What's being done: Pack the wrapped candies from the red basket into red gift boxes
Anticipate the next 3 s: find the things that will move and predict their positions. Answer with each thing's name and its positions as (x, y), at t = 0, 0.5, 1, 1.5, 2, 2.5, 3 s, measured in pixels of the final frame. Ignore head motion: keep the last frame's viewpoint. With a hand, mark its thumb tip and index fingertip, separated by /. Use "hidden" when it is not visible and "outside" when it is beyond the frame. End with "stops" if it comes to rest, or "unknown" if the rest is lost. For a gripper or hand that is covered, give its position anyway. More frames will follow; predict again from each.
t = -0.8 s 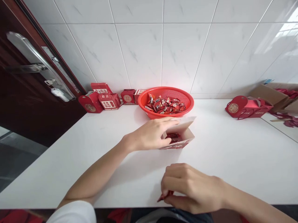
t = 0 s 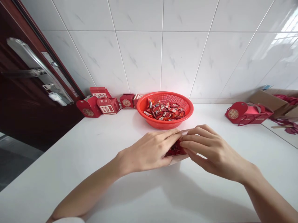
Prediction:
red and white gift box with cartoon couple: (178, 151) (164, 138) (162, 135) (164, 135) (167, 138) stops
left hand: (182, 156)/(186, 138) (158, 131)/(167, 117) (161, 125)/(163, 118) (159, 127)/(163, 112) (161, 122)/(162, 112) (164, 125)/(165, 117) (163, 128)/(163, 125)
right hand: (188, 147)/(181, 150) (183, 129)/(184, 125) (172, 132)/(178, 123) (171, 124)/(178, 125) (174, 123)/(173, 124) (176, 123)/(170, 120) (172, 122)/(175, 128)

